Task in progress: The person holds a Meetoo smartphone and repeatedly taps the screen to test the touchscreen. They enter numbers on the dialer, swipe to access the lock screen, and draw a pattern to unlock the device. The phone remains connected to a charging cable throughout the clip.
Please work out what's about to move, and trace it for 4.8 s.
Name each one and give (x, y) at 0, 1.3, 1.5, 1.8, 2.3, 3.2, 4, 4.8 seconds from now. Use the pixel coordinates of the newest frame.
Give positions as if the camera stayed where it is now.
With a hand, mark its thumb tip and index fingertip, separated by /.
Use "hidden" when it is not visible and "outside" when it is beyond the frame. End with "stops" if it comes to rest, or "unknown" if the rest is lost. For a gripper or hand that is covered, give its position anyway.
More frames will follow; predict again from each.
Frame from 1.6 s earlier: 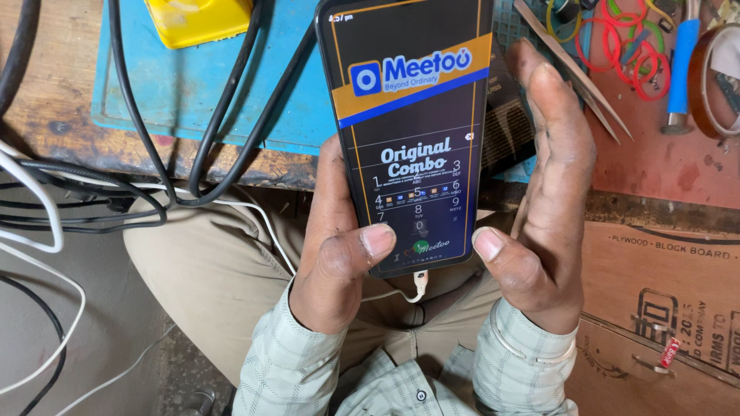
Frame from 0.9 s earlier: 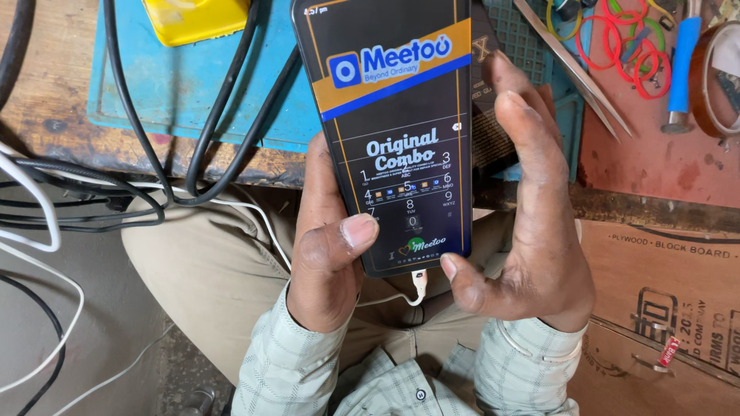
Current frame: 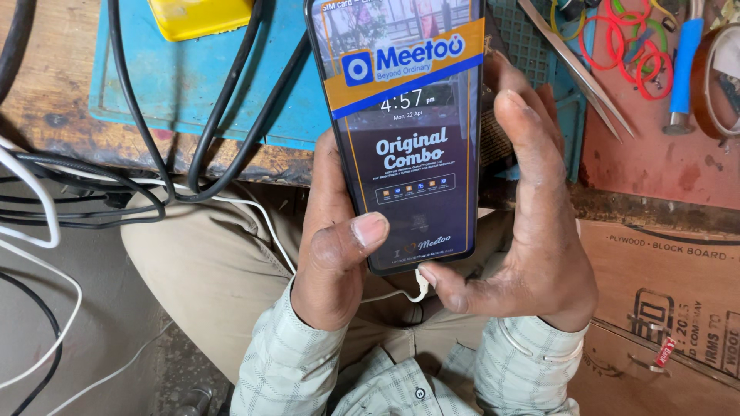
black smartphone with Meetoo screen film: (405, 122) (405, 123) (406, 120) (408, 122) (424, 133) (410, 130) stops
left hand: (387, 216)/(375, 118) (381, 236)/(371, 116) (380, 248)/(374, 114) (383, 243)/(379, 118) (389, 203)/(389, 121) (380, 215)/(377, 120) stops
right hand: (429, 259)/(512, 97) (446, 250)/(531, 104) (458, 239)/(538, 102) (459, 209)/(554, 97) (460, 212)/(551, 71) (476, 228)/(559, 98) (465, 237)/(553, 101) (462, 237)/(547, 91)

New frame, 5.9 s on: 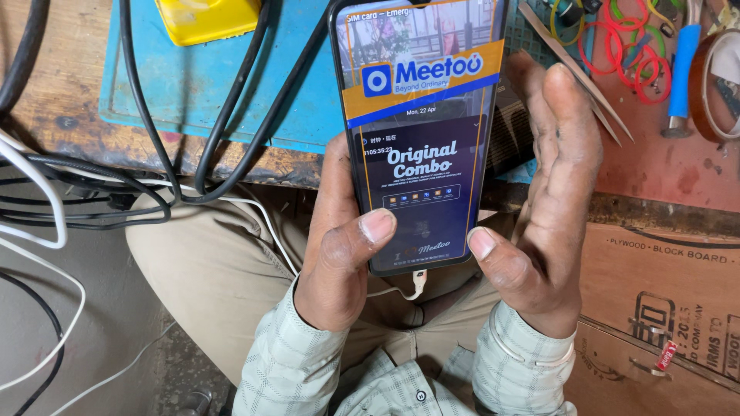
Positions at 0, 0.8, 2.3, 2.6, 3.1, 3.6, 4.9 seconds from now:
black smartphone with Meetoo screen film: (419, 132) (434, 134) (419, 133) (411, 130) (413, 131) (417, 128) (421, 135)
left hand: (392, 212)/(386, 122) (401, 218)/(398, 124) (401, 220)/(389, 123) (395, 214)/(379, 119) (396, 213)/(384, 120) (388, 249)/(384, 120) (396, 216)/(390, 126)
right hand: (476, 234)/(558, 103) (440, 228)/(552, 96) (442, 252)/(544, 94) (444, 255)/(537, 106) (455, 261)/(535, 115) (472, 249)/(545, 112) (477, 242)/(558, 112)

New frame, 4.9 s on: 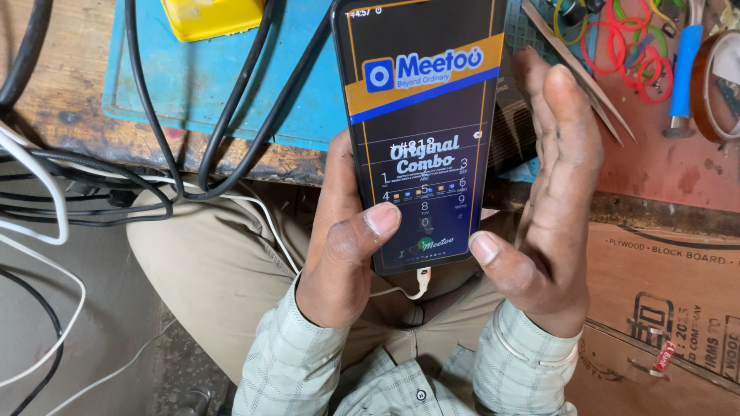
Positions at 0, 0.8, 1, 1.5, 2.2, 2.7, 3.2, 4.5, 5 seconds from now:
left hand: (396, 208)/(391, 120) (397, 210)/(392, 119) (395, 212)/(388, 118) (394, 212)/(391, 119) (398, 215)/(398, 123) (397, 213)/(391, 119) (388, 214)/(383, 118) (386, 225)/(380, 120) (393, 218)/(383, 120)
right hand: (477, 236)/(560, 105) (485, 235)/(559, 103) (483, 234)/(555, 96) (484, 236)/(555, 107) (510, 176)/(595, 83) (460, 239)/(561, 104) (442, 255)/(534, 105) (441, 256)/(528, 108) (446, 254)/(538, 105)

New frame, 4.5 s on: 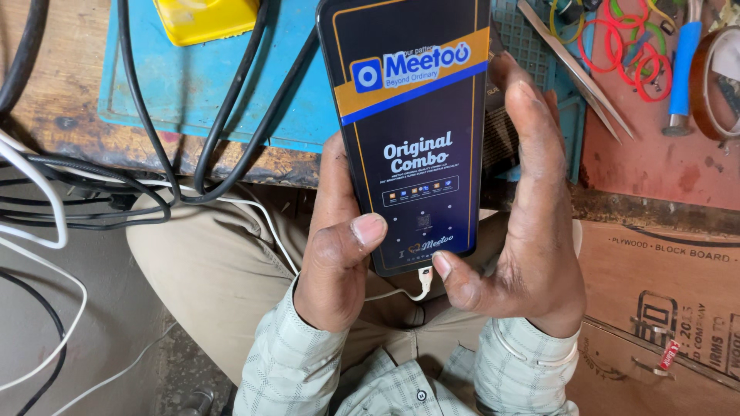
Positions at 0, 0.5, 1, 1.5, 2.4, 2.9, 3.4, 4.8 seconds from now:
black smartphone with Meetoo screen film: (412, 128) (417, 128) (422, 131) (427, 133) (423, 133) (424, 133) (423, 133) (431, 129)
left hand: (384, 223)/(378, 118) (391, 216)/(381, 119) (398, 225)/(389, 120) (393, 197)/(398, 128) (397, 198)/(393, 126) (388, 204)/(391, 121) (386, 207)/(388, 121) (393, 191)/(400, 112)
right hand: (440, 255)/(526, 105) (445, 252)/(535, 102) (444, 235)/(546, 89) (447, 222)/(555, 92) (478, 245)/(562, 117) (478, 246)/(555, 114) (478, 243)/(555, 111) unknown

